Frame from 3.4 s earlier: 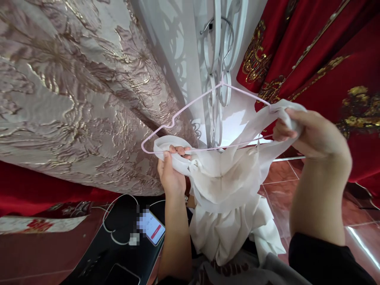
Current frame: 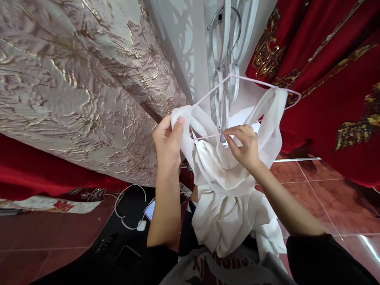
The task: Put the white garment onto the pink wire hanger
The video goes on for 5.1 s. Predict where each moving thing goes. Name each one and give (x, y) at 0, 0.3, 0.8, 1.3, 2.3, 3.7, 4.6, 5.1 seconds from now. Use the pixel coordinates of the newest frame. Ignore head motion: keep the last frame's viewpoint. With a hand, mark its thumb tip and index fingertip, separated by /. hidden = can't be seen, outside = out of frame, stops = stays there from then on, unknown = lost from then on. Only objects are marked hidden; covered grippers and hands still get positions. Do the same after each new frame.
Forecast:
white garment: (229, 190) (226, 191) (229, 193) (230, 197) (230, 192) (231, 185) (222, 183) (225, 183)
pink wire hanger: (230, 76) (231, 77) (228, 77) (228, 77) (227, 76) hidden (222, 81) (231, 73)
left hand: (183, 115)/(182, 116) (147, 131)/(151, 133) (189, 141)/(196, 147) (189, 142)/(198, 150) (188, 138)/(197, 143) unknown
right hand: (225, 136)/(221, 135) (231, 138)/(223, 139) (223, 148)/(216, 142) (296, 107)/(293, 131) (309, 125)/(296, 119) (317, 113)/(307, 108) unknown

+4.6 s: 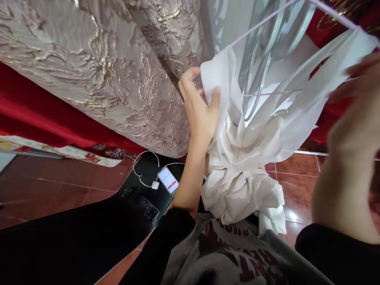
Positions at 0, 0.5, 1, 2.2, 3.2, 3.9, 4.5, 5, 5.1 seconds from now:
white garment: (243, 162) (246, 163) (247, 171) (244, 175) (252, 175) (253, 174) (248, 174) stops
pink wire hanger: (291, 8) (297, 4) (297, 6) (299, 3) (296, 4) (296, 4) (306, 10) (311, 2) (311, 2)
left hand: (225, 86)/(205, 76) (229, 92)/(223, 107) (204, 92)/(206, 95) (190, 98)/(198, 110) (191, 94)/(196, 111) (193, 96)/(197, 112) (202, 110)/(201, 114) (213, 85)/(217, 84) (224, 80)/(226, 88)

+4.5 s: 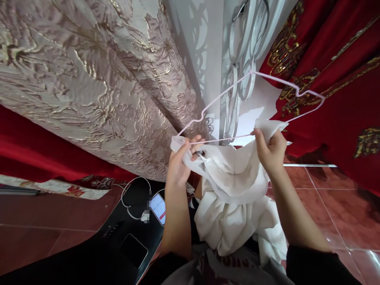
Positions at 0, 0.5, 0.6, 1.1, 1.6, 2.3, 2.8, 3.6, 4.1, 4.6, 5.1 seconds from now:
white garment: (235, 194) (230, 196) (233, 195) (241, 190) (236, 195) (232, 190) (233, 192) (234, 194) (243, 192) (238, 193) (228, 198)
pink wire hanger: (252, 73) (250, 74) (250, 73) (240, 75) (242, 74) (242, 73) (244, 74) (242, 75) (240, 75) (249, 73) (247, 73)
left hand: (189, 140)/(189, 142) (194, 123)/(198, 121) (202, 119)/(205, 123) (193, 114)/(193, 120) (193, 115)/(190, 122) (210, 136)/(194, 127) (154, 133)/(148, 135) (187, 140)/(193, 145) (186, 135)/(190, 140) (194, 144)/(188, 139) (171, 126)/(167, 118)
right hand: (257, 129)/(255, 134) (254, 138)/(250, 140) (256, 138)/(250, 138) (320, 119)/(325, 116) (310, 103)/(303, 106) (228, 139)/(224, 137) (228, 140)/(227, 143) (284, 122)/(280, 127) outside/(368, 124) (266, 135)/(257, 136) (264, 139)/(254, 140)

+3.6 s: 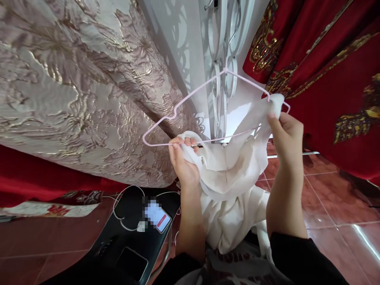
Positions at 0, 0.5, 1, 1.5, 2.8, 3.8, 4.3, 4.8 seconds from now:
white garment: (229, 192) (237, 188) (233, 190) (223, 196) (232, 194) (228, 184) (229, 190) (228, 191)
pink wire hanger: (226, 70) (224, 70) (233, 68) (232, 68) (227, 70) (227, 67) stops
left hand: (176, 141)/(183, 146) (174, 136)/(180, 141) (184, 145)/(178, 140) (157, 128)/(151, 120) (180, 110)/(174, 117) (200, 126)/(187, 116) (182, 124)/(185, 126) (169, 135)/(176, 133)
right hand: (271, 115)/(268, 121) (359, 110)/(345, 112) (255, 129)/(247, 131) (253, 133)/(244, 135) (299, 100)/(301, 121) (230, 124)/(224, 118) (222, 132)/(221, 134) (222, 136)/(219, 137)

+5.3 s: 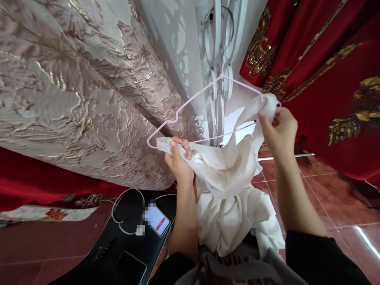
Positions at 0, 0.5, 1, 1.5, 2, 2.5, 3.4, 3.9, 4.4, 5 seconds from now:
white garment: (229, 194) (230, 191) (231, 194) (227, 193) (221, 197) (232, 193) (227, 193) (222, 187) (221, 191) (225, 189)
pink wire hanger: (222, 77) (222, 76) (224, 74) (227, 75) (229, 75) (222, 76) stops
left hand: (174, 137)/(180, 143) (171, 135)/(176, 141) (179, 135)/(183, 141) (186, 141)/(187, 143) (174, 118)/(185, 121) (186, 116)/(187, 130) (190, 122)/(184, 126) (199, 135)/(181, 124) (142, 142)/(127, 136) (172, 148)/(178, 150)
right hand: (263, 113)/(269, 114) (311, 102)/(315, 100) (291, 128)/(277, 131) (238, 127)/(232, 131) (240, 133)/(232, 138) (294, 114)/(292, 112) (318, 72)/(302, 83) (219, 135)/(214, 134) (216, 143)/(216, 143) (270, 140)/(275, 129)

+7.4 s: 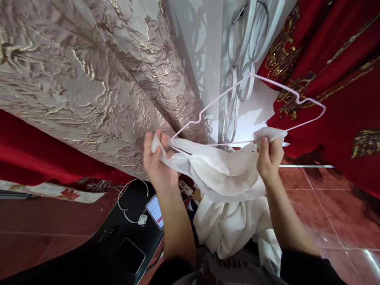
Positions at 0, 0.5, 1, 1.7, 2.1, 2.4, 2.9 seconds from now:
white garment: (230, 194) (233, 197) (246, 194) (249, 198) (237, 196) (236, 189) (239, 191)
pink wire hanger: (252, 74) (247, 76) (241, 76) (245, 74) stops
left hand: (165, 144)/(155, 132) (205, 114)/(207, 112) (205, 113)/(207, 112) (204, 112)/(206, 111) (205, 118)/(205, 115) (204, 124)/(191, 102) (205, 119)/(193, 110)
right hand: (263, 139)/(260, 146) (263, 141)/(257, 147) (339, 108)/(338, 116) (347, 93)/(339, 114) (314, 98)/(314, 95) (259, 120)/(254, 113) (236, 138)/(228, 138)

